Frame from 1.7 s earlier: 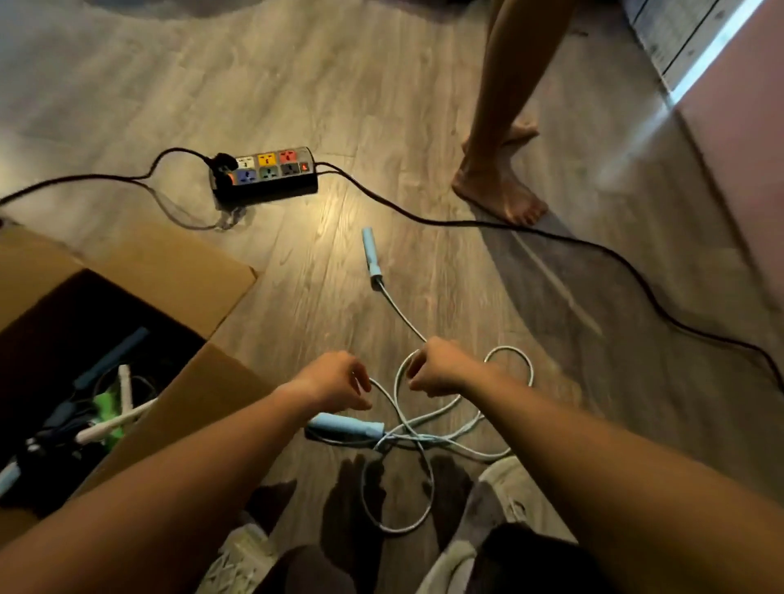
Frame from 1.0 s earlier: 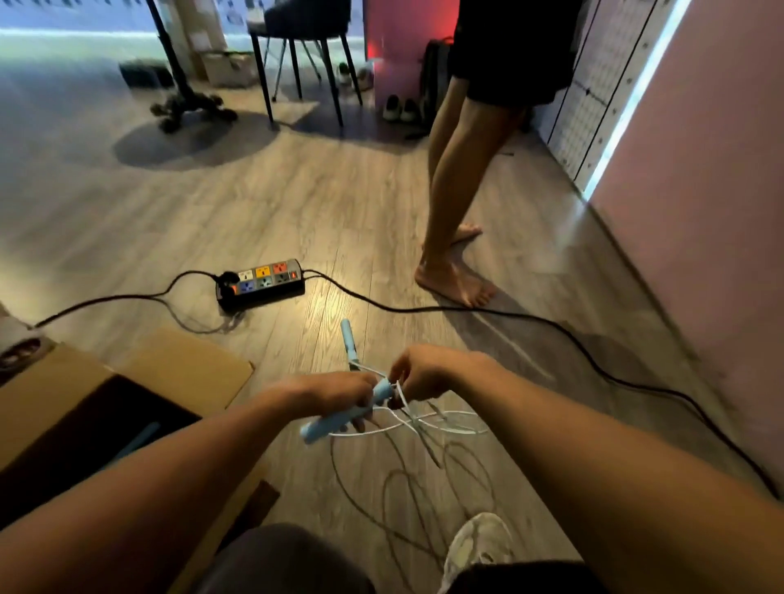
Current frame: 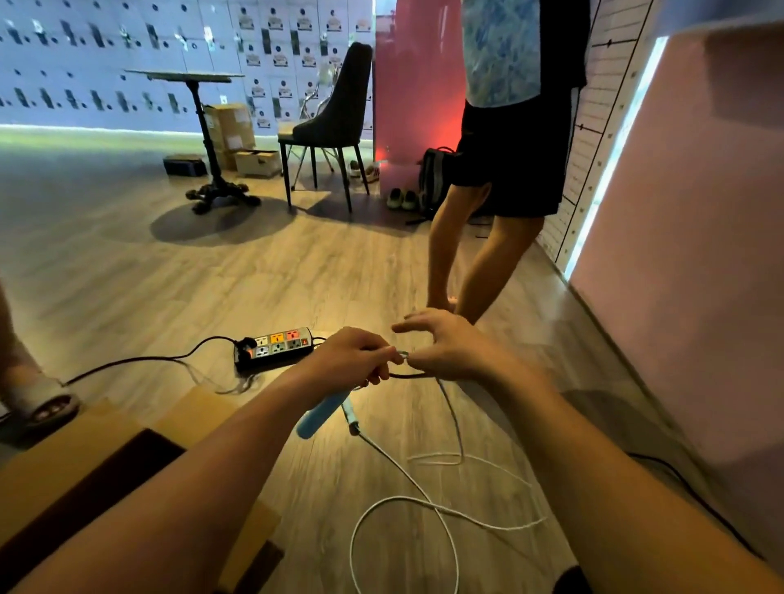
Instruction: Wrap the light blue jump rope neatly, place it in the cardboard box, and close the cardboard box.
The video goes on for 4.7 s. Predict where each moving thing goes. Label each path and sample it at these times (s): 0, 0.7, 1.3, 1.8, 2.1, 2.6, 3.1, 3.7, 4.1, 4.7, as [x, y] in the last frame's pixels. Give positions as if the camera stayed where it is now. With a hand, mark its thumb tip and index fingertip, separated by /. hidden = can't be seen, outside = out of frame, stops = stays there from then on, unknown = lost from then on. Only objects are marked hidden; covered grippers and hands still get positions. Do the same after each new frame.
light blue jump rope: [404, 465] [388, 459] [404, 458] [392, 465] [391, 466] [396, 456] [383, 448] [376, 417] [375, 417] [358, 358]
left hand: [391, 349]/[399, 366] [377, 334]/[379, 355] [371, 331]/[383, 344] [382, 338]/[387, 343] [377, 334]/[381, 347] [401, 347]/[387, 344] [390, 305]/[372, 342] [265, 258]/[284, 262] [351, 277]/[356, 283] [350, 261]/[375, 292]
right hand: [403, 355]/[391, 330] [432, 340]/[426, 316] [464, 325]/[461, 305] [399, 340]/[398, 308] [394, 311]/[392, 309] [418, 283]/[410, 282] [441, 269]/[434, 270] [376, 343]/[380, 367] [385, 309]/[393, 317] [417, 285]/[421, 326]

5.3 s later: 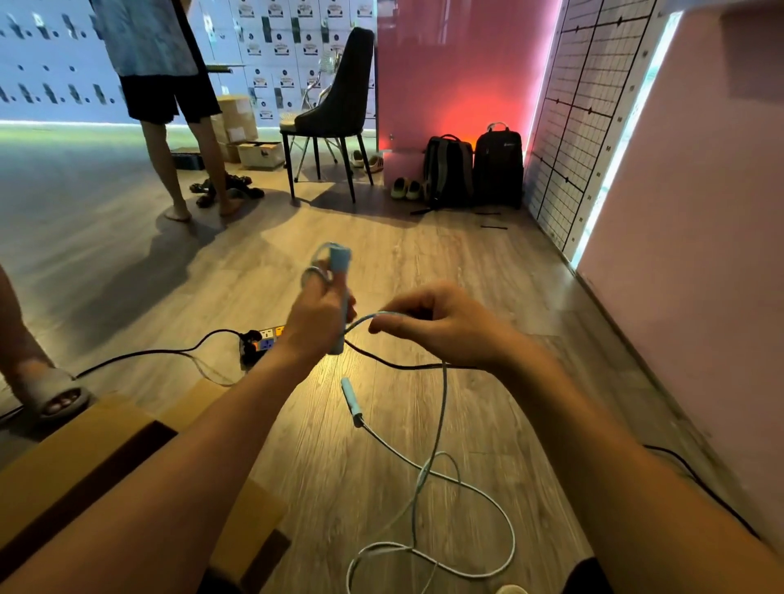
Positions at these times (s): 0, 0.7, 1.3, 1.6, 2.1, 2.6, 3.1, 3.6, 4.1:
light blue jump rope: [341, 331] [350, 328] [353, 304] [370, 355] [354, 340] [312, 277] [332, 292] [362, 363] [307, 301]
left hand: [340, 268]/[349, 279] [325, 249]/[358, 247] [368, 287]/[378, 294] [399, 293]/[403, 352] [369, 266]/[377, 305] [269, 246]/[283, 244] [353, 302]/[350, 317] [395, 303]/[386, 362] [285, 250]/[307, 251]
right hand: [379, 319]/[372, 326] [409, 286]/[409, 314] [391, 310]/[392, 319] [403, 310]/[420, 313] [418, 304]/[444, 322] [425, 351]/[408, 367] [425, 329]/[420, 327] [443, 312]/[442, 289] [449, 293]/[438, 285]

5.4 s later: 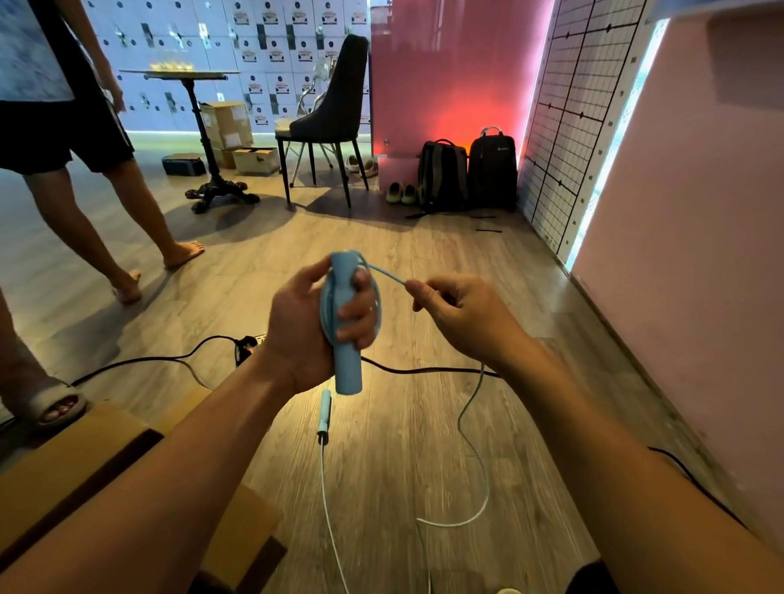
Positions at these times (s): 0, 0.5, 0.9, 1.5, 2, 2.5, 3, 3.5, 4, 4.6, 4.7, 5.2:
light blue jump rope: [347, 318] [304, 288] [357, 326] [354, 311] [281, 293] [365, 369] [331, 291] [303, 287] [372, 356] [326, 284] [311, 282] [352, 355]
left hand: [340, 260]/[364, 287] [270, 260]/[287, 259] [368, 298]/[382, 331] [335, 252]/[366, 278] [261, 256]/[283, 260] [382, 309]/[397, 357] [301, 250]/[330, 256] [324, 273]/[333, 289] [389, 290]/[404, 350] [280, 250]/[314, 254] [264, 253]/[290, 256] [373, 310]/[379, 342]
right hand: [410, 282]/[413, 309] [381, 339]/[392, 361] [386, 311]/[393, 327] [435, 271]/[441, 313] [381, 334]/[406, 355] [425, 273]/[419, 285] [401, 313]/[405, 333] [380, 334]/[384, 348] [413, 288]/[425, 302] [387, 340]/[402, 366] [386, 354]/[400, 376] [399, 300]/[398, 312]

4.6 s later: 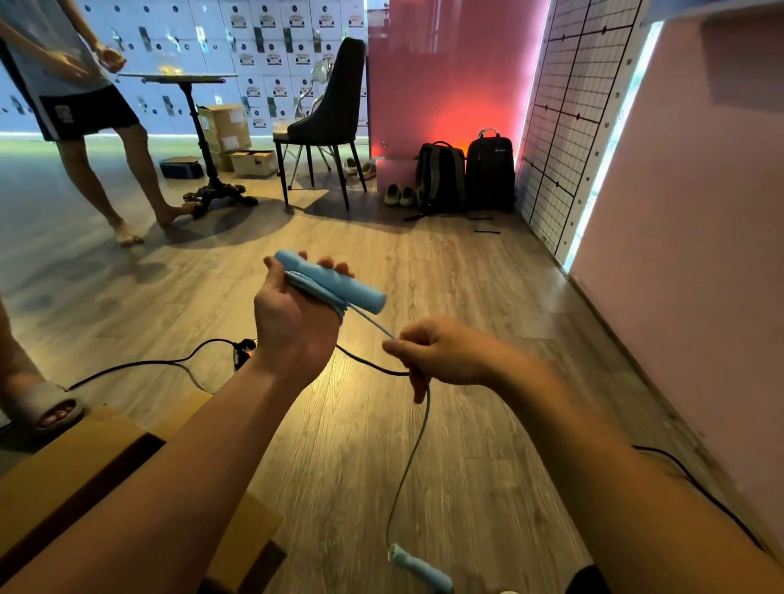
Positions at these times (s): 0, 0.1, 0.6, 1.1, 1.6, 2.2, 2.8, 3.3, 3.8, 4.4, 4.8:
light blue jump rope: [323, 287] [308, 286] [349, 358] [337, 305] [333, 307] [356, 322] [355, 330] [333, 321] [268, 347] [61, 454] [86, 545]
left hand: [277, 253]/[311, 257] [261, 257]/[287, 260] [370, 313]/[377, 344] [317, 255]/[349, 270] [355, 299]/[359, 316] [361, 292]/[354, 309] [351, 275]/[349, 297] [328, 267]/[328, 292] [251, 312]/[269, 334] [74, 403]/[45, 410] [77, 523]/[43, 524]
right hand: [384, 343]/[400, 369] [383, 356]/[398, 379] [396, 302]/[396, 315] [395, 314]/[405, 350] [393, 304]/[393, 328] [399, 309]/[389, 311] [390, 355]/[378, 318] [362, 313]/[361, 305] [275, 332]/[285, 307] [79, 433]/[105, 402] [96, 529]/[109, 499]

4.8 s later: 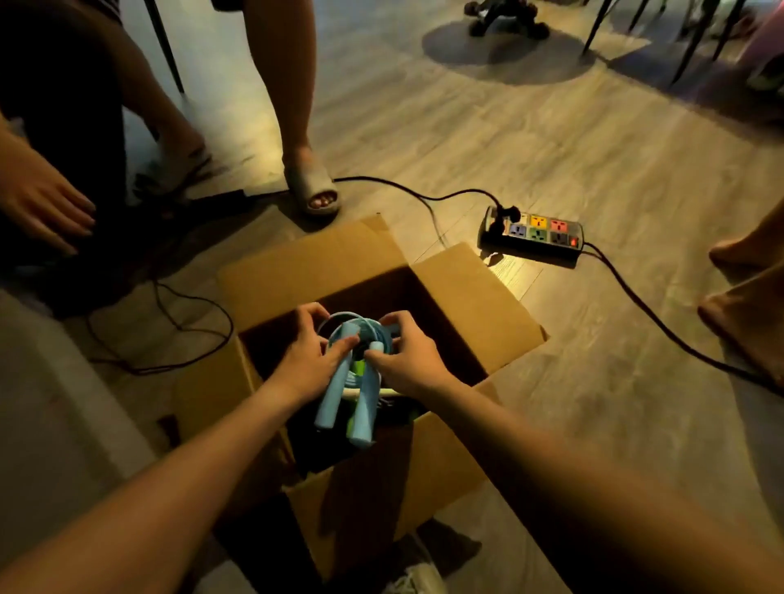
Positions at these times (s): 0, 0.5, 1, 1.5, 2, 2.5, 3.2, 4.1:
light blue jump rope: [355, 361] [374, 363] [386, 373] [382, 373] [520, 415] stops
brown cardboard box: [358, 392] [358, 392] [358, 392] [358, 392] [364, 395] [444, 411] [533, 422] [543, 430]
left hand: [354, 335]/[327, 317] [367, 342]/[354, 332] [374, 354]/[370, 350] [377, 369]/[374, 358] [344, 378]/[326, 352] [349, 413]/[371, 372] [373, 368]/[344, 358] [440, 406]/[434, 397]
right hand: [365, 351]/[378, 325] [383, 356]/[389, 334] [386, 370]/[393, 341] [386, 385]/[391, 365] [415, 393]/[426, 372] [514, 434]/[525, 396] [672, 441]/[713, 425] [614, 454]/[605, 435]

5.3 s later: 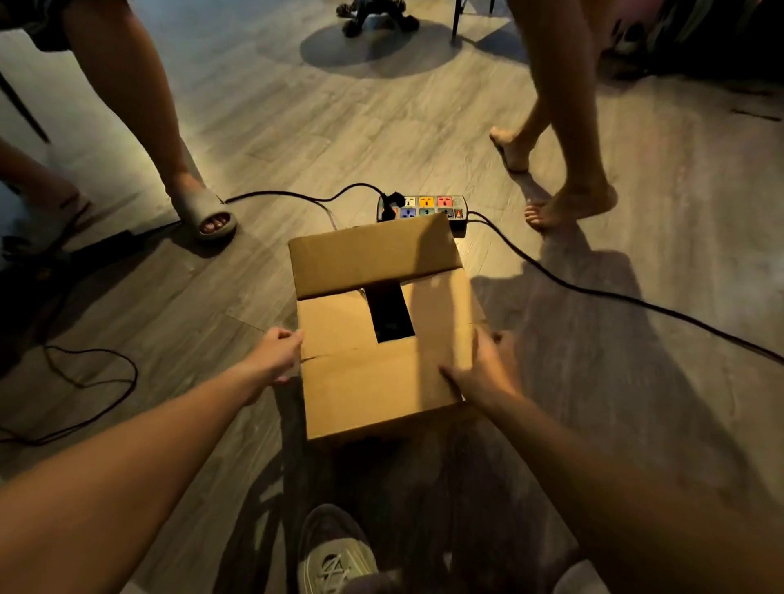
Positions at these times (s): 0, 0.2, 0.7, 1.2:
brown cardboard box: [385, 337] [386, 334] [392, 355] [393, 349]
left hand: [304, 326]/[300, 336] [314, 283]/[315, 296] [333, 329]/[340, 334] [366, 430]/[325, 335]
right hand: [440, 365]/[469, 330] [440, 365]/[468, 337] [435, 366]/[456, 320] [416, 362]/[461, 318]

